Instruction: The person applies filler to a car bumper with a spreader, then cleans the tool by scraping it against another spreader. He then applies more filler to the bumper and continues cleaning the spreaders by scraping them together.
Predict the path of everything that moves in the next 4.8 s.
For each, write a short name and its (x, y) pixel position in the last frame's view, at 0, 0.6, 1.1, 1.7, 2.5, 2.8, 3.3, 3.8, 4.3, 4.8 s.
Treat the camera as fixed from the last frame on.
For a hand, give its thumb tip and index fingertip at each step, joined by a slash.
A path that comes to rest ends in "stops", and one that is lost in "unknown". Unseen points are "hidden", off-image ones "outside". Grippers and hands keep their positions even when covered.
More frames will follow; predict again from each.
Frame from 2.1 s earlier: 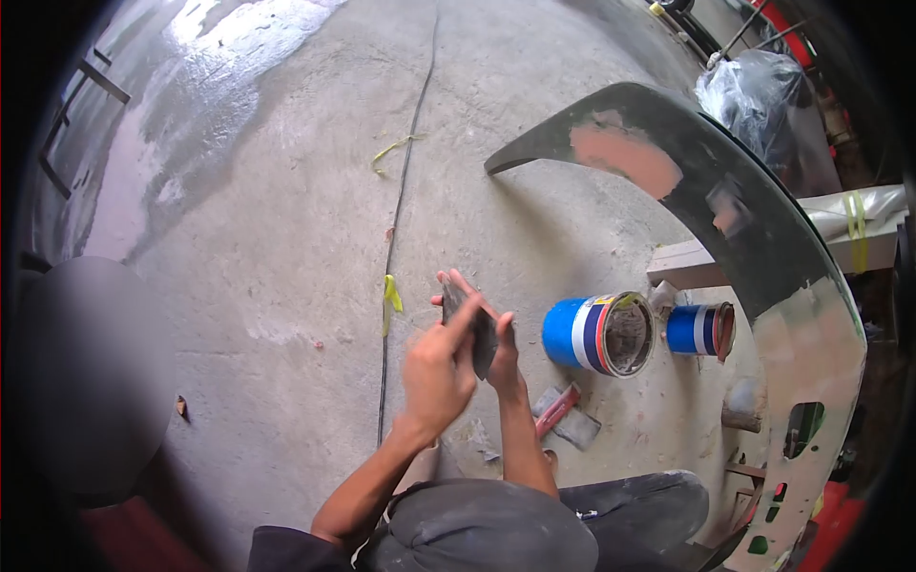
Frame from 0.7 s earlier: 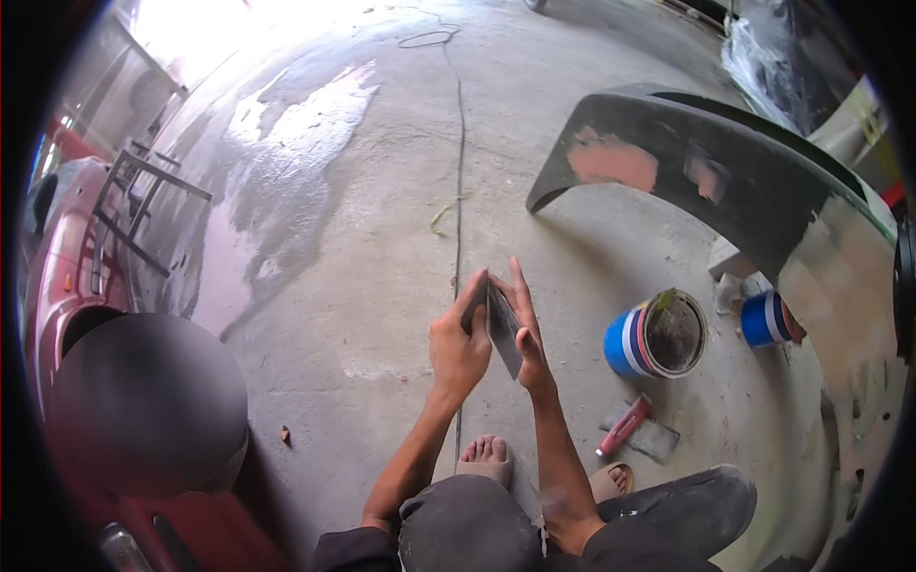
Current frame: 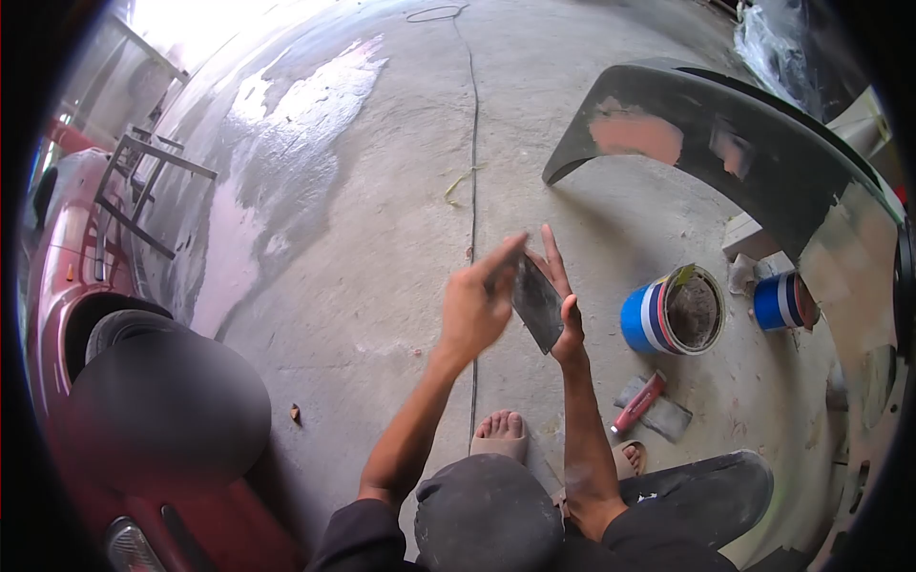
dark gray filler-stained spreader: (537, 303) (552, 297) (552, 294) (554, 290) (547, 301) (531, 304) (542, 323) (558, 327) (585, 326) (605, 329)
shiny metal spreader: (501, 275) (473, 288) (509, 332) (484, 320) (454, 276) (445, 289) (511, 335) (506, 328) (495, 332) (482, 346)
left hand: (497, 270)/(511, 236) (470, 274)/(475, 245) (511, 330)/(522, 301) (486, 314)/(489, 290) (455, 270)/(455, 250) (422, 268)/(425, 259) (509, 327)/(510, 317) (502, 311)/(508, 288) (502, 326)/(506, 294) (484, 333)/(490, 315)
right hand: (580, 299)/(545, 228) (637, 273)/(546, 232) (631, 274)/(552, 232) (632, 266)/(544, 233) (619, 272)/(524, 250) (593, 253)/(531, 250) (585, 262)/(524, 275) (559, 257)/(500, 265) (597, 261)/(557, 262) (633, 310)/(611, 304)

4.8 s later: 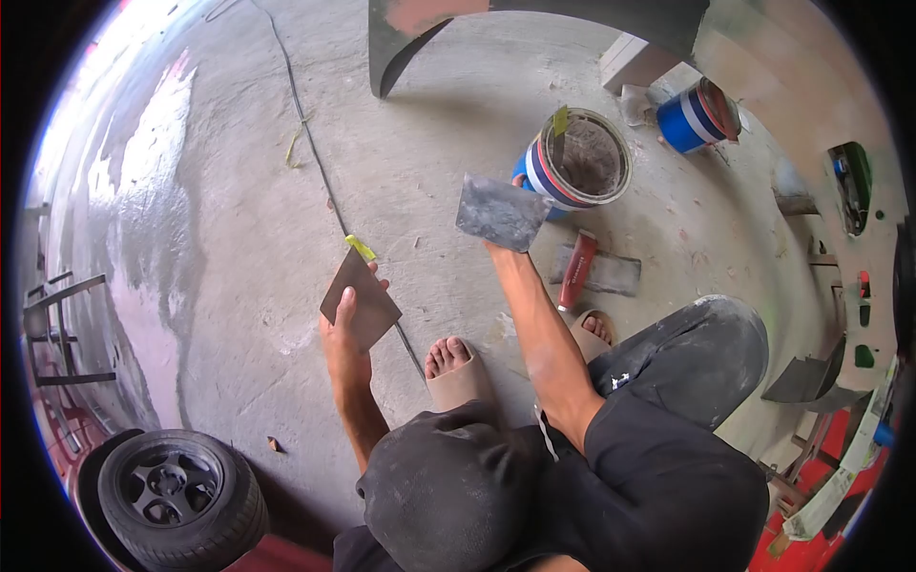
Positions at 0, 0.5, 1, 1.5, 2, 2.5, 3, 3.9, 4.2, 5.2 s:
dark gray filler-stained spreader: (501, 213) (441, 215) (418, 214) (402, 226) (400, 232) (388, 237) stops
shiny metal spreader: (361, 300) (385, 266) (357, 257) (387, 235) (366, 232) (348, 227) (348, 227) (332, 217) (322, 215) (351, 227)
left hand: (350, 288)/(356, 263) (393, 262)/(392, 243) (348, 233)/(340, 238) (384, 233)/(374, 206) (360, 216)/(357, 195) (347, 218)/(346, 195) (347, 224)/(344, 196) (333, 213)/(334, 192) (319, 207)/(323, 189) (352, 221)/(343, 189)
right hand: (522, 181)/(495, 185) (473, 176)/(410, 189) (491, 165)/(384, 184) (432, 197)/(362, 200) (427, 206)/(367, 196) (420, 224)/(358, 201) (410, 223)/(358, 202) (410, 232)/(349, 204) (417, 218)/(353, 207) (425, 214)/(352, 195)

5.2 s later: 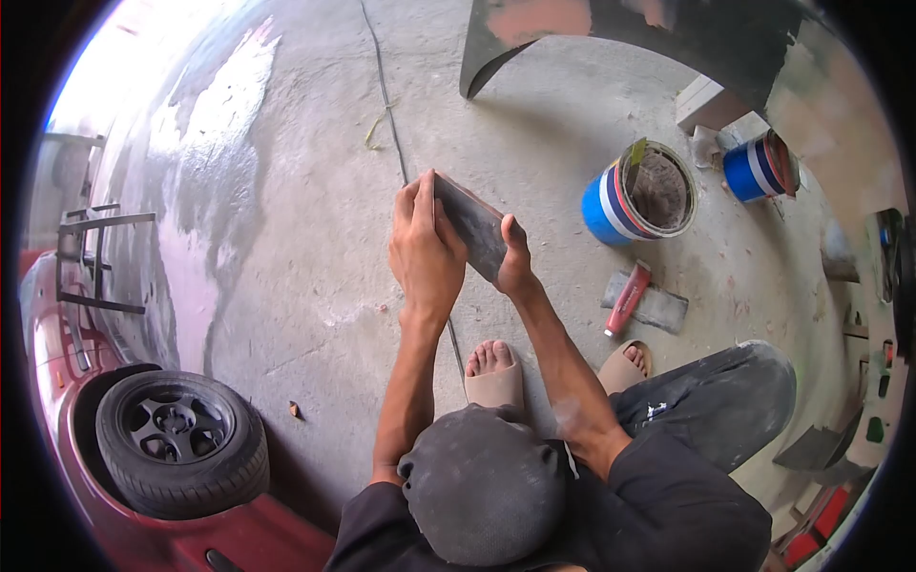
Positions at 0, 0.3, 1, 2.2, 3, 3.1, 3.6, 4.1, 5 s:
dark gray filler-stained spreader: (474, 229) (482, 229) (476, 228) (481, 223) (495, 211) (499, 214) (506, 208) (500, 209) (476, 210)
shiny metal spreader: (437, 212) (442, 209) (435, 213) (432, 208) (479, 242) (485, 247) (481, 260) (531, 282) (527, 271)
left hand: (439, 206)/(435, 174) (440, 214)/(436, 176) (440, 206)/(441, 172) (439, 221)/(437, 178) (471, 257)/(476, 210) (472, 263)/(481, 216) (470, 262)/(473, 226) (510, 288)/(533, 233) (506, 265)/(552, 226)
right hand: (515, 213)/(441, 183) (525, 210)/(444, 179) (520, 217)/(443, 177) (547, 197)/(451, 172) (574, 186)/(466, 159) (581, 186)/(474, 160) (593, 183)/(481, 154) (591, 188)/(473, 162) (503, 197)/(448, 196)

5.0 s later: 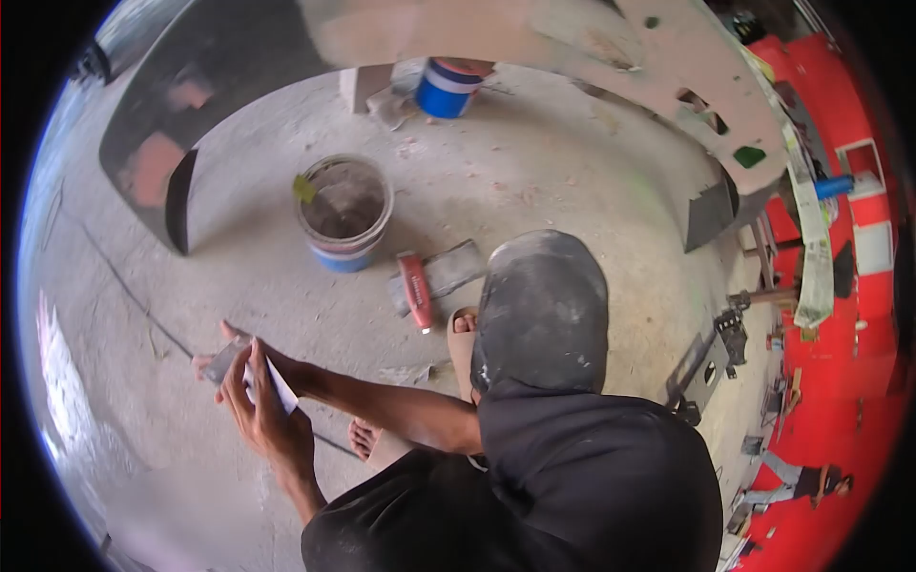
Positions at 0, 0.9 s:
dark gray filler-stained spreader: (229, 362) (252, 391)
shiny metal spreader: (275, 386) (210, 369)
left hand: (265, 391)/(253, 344) (207, 376)/(187, 347)
right hand: (233, 336)/(207, 370) (217, 347)/(220, 398)

